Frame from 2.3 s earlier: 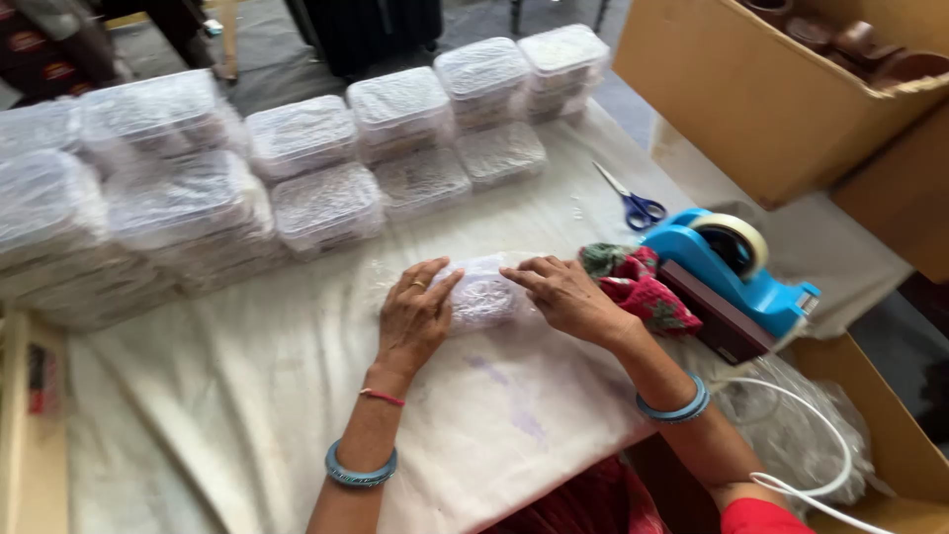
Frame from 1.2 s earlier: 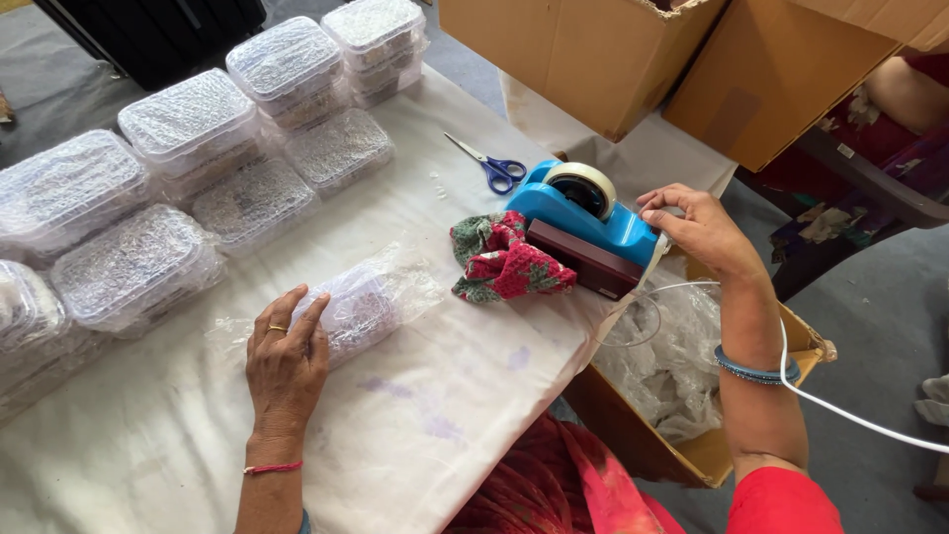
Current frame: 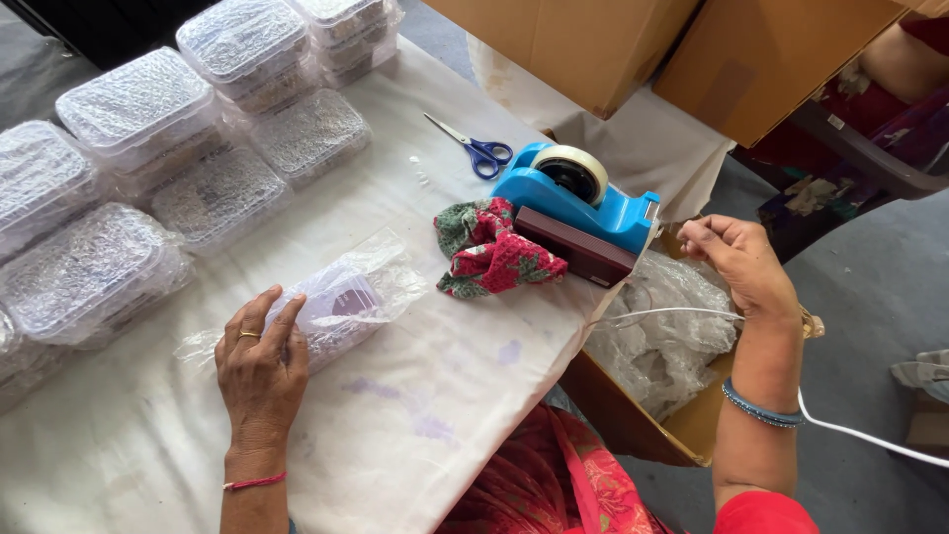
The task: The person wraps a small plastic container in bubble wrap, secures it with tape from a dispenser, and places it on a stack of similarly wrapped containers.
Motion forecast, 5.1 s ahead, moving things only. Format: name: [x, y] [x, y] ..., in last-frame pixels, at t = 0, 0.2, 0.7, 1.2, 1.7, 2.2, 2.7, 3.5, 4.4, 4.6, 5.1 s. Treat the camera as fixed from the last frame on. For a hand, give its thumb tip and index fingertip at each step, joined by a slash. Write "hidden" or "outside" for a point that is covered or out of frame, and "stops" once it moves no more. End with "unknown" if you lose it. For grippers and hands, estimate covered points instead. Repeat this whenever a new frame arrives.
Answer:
strip of clear tape: [669, 227] [661, 229] [688, 220] [490, 341] [298, 298] [300, 284] [300, 282] [310, 274] [305, 286] stops
left hand: [292, 332]/[301, 298] [291, 331]/[300, 298] [294, 327]/[302, 295] [288, 334]/[292, 303] [301, 325]/[296, 304] [306, 318]/[268, 281] [304, 319]/[276, 280] [301, 319]/[295, 301] [296, 321]/[296, 303] [296, 321]/[294, 303] [296, 319]/[287, 277]
right hand: [691, 229]/[682, 237] [672, 227]/[670, 230] [703, 217]/[721, 218] [490, 348]/[496, 327] [297, 295]/[323, 287] [311, 275]/[339, 265] [306, 272]/[336, 281] [303, 261]/[327, 263] [310, 277]/[314, 255] [313, 281]/[314, 269] [325, 286]/[322, 272]

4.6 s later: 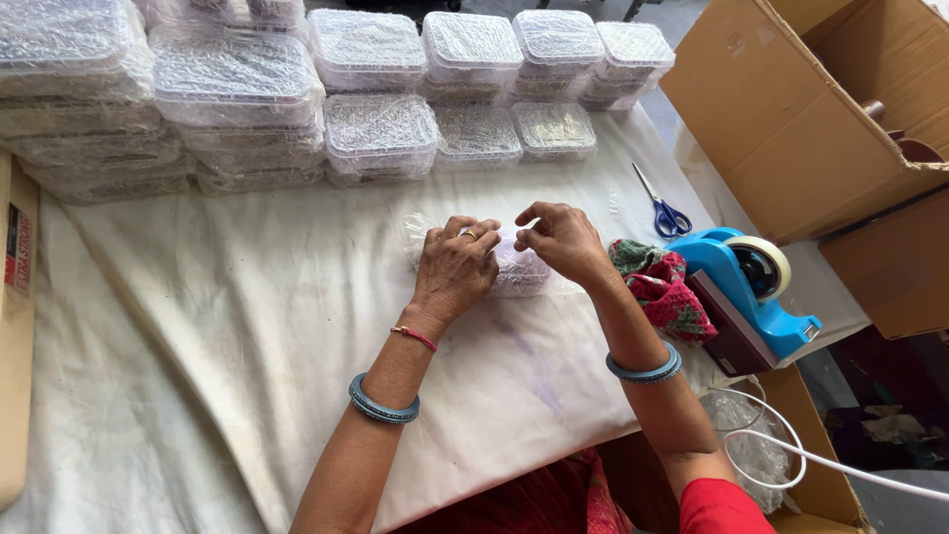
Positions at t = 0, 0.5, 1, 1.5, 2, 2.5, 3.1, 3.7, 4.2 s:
left hand: [490, 256]/[496, 242] [490, 255]/[505, 219] [514, 262]/[499, 249] [524, 266]/[501, 246] [521, 264]/[506, 232] [522, 265]/[506, 232] [522, 265]/[506, 228] [524, 264]/[504, 226] [509, 252]/[508, 234]
right hand: [521, 234]/[520, 225] [527, 242]/[524, 231] [532, 257]/[519, 239] [527, 246]/[517, 224] [535, 244]/[528, 211] [556, 232]/[554, 206] [520, 252]/[537, 241] [527, 236]/[537, 237] [535, 257]/[537, 256]

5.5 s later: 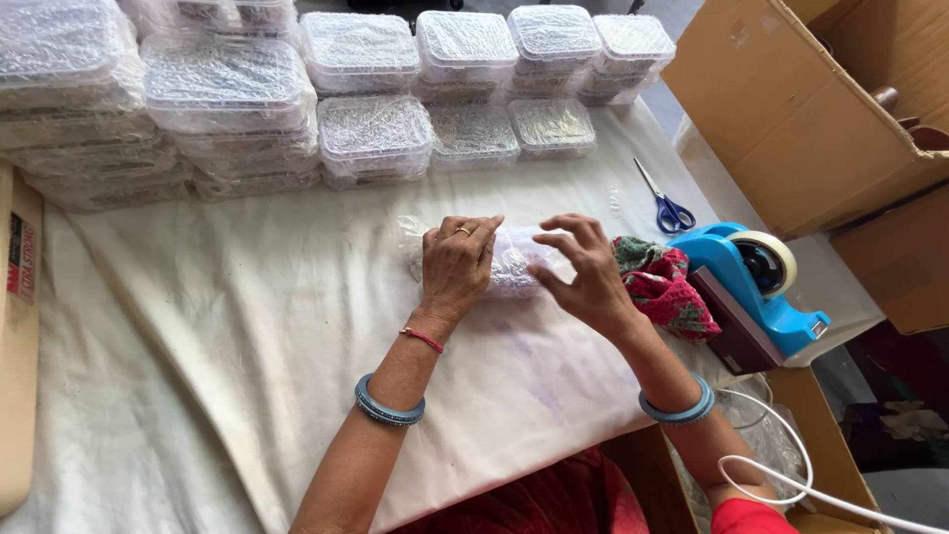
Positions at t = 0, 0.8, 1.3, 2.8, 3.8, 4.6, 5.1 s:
small plastic container in bubble wrap: [501, 263] [479, 262] [496, 264] [502, 260] [484, 258] stops
left hand: [494, 237]/[500, 218] [465, 264]/[453, 231] [460, 256]/[475, 208] [523, 296]/[524, 234] [476, 220]/[453, 211] [464, 198]/[445, 194] [463, 200]/[464, 202]
right hand: [528, 271]/[535, 240] [491, 289]/[498, 221] [570, 239]/[567, 209] [583, 242]/[570, 213] [525, 240]/[522, 230] [524, 210]/[526, 204] [502, 198]/[497, 197]

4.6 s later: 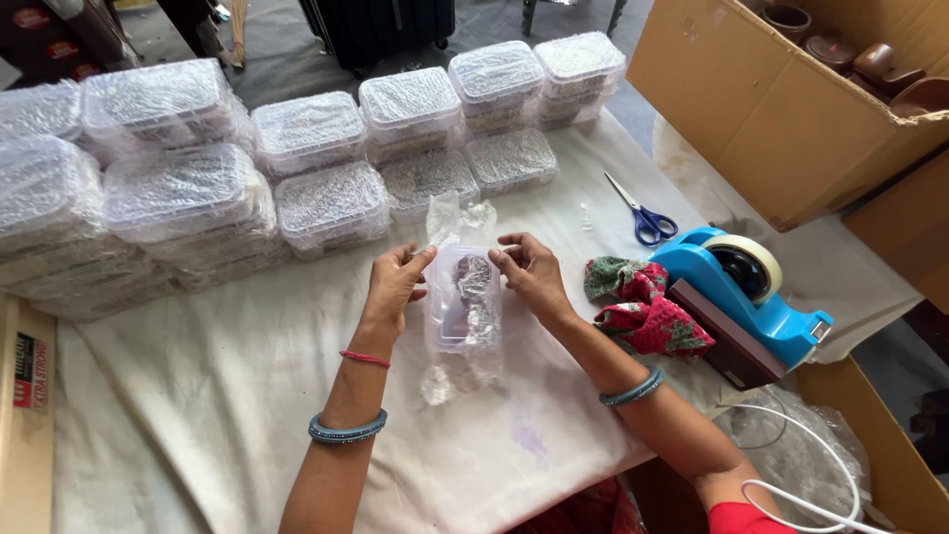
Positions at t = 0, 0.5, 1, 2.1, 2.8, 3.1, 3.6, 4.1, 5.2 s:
left hand: [433, 249]/[421, 245] [429, 253]/[433, 254] [428, 258]/[429, 255] [435, 257]/[435, 248] [426, 248]/[429, 246] [429, 249]/[431, 241] [445, 254]/[441, 239] [444, 250]/[426, 222] [444, 263]/[447, 254]
right hand: [493, 252]/[498, 243] [469, 245]/[466, 242] [483, 246]/[479, 250] [476, 248]/[483, 250] [450, 263]/[446, 250] [446, 261]/[445, 254] [467, 246]/[447, 251] [460, 246]/[453, 246] [467, 242]/[462, 245]

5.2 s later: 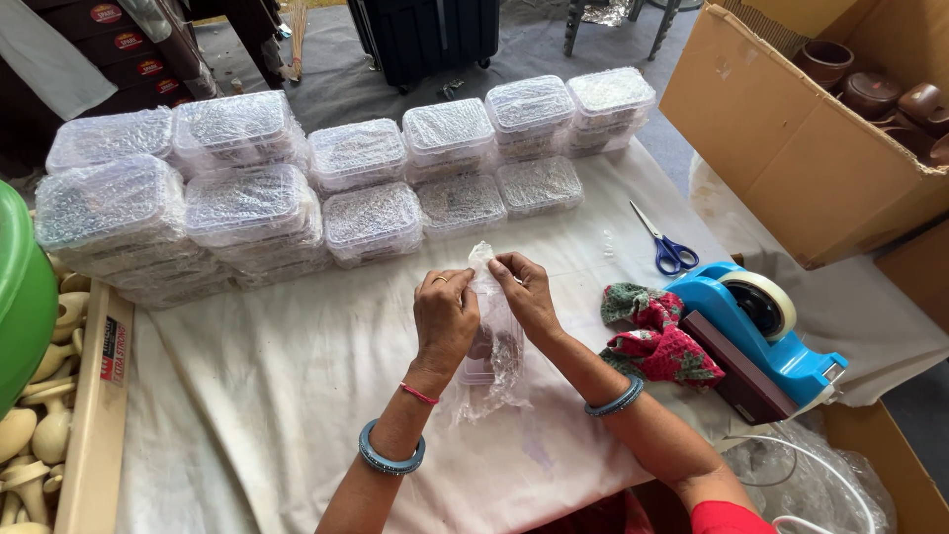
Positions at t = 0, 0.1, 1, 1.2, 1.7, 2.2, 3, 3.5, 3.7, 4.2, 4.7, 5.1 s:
small plastic container in bubble wrap: [488, 331] [488, 331] [487, 334] [486, 335] [485, 337] [473, 341] [472, 341] [471, 343] [472, 344] [476, 341] stops
left hand: [469, 284]/[472, 275] [469, 282]/[474, 275] [486, 298]/[459, 258] [492, 304]/[441, 257] [485, 306]/[460, 268] [459, 307]/[461, 297] [441, 299]/[440, 292] [455, 312]/[454, 300] [450, 321]/[465, 307] [451, 327]/[464, 312] [460, 328]/[465, 315] [467, 328]/[465, 316]
right hand: [493, 263]/[488, 265] [492, 264]/[487, 266] [482, 271]/[483, 264] [485, 269]/[482, 263] [483, 303]/[474, 289] [491, 322]/[466, 310] [468, 302]/[466, 292] [489, 314]/[467, 303] [494, 330]/[468, 305] [504, 304]/[481, 296] [502, 324]/[484, 311] [501, 356]/[514, 331]

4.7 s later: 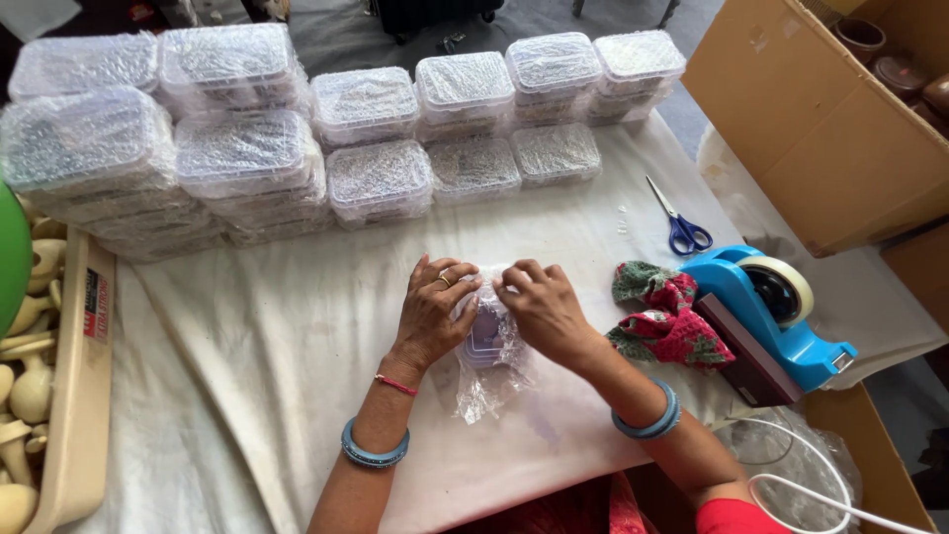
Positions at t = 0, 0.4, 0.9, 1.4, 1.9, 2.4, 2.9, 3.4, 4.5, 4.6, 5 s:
small plastic container in bubble wrap: [489, 316] [494, 314] [493, 294] [493, 300] [491, 297] [493, 297] [493, 298] [491, 297] [491, 296] [489, 292] [489, 300]
strip of clear tape: hidden hidden hidden hidden hidden hidden [848, 341] [852, 342] [861, 371] [863, 370] [607, 311]
left hand: [475, 299]/[480, 285] [483, 299]/[480, 286] [472, 291]/[471, 267] [475, 285]/[467, 254] [472, 288]/[472, 267] stops
right hand: [518, 297]/[500, 282] [516, 329]/[527, 304] [522, 280]/[511, 243] [516, 292]/[490, 269] [577, 338]/[571, 317] [880, 363]/[877, 352] [850, 323]/[842, 324] [853, 327]/[844, 335] [875, 377]/[881, 376] [887, 380]/[893, 379] [616, 312]/[620, 313]

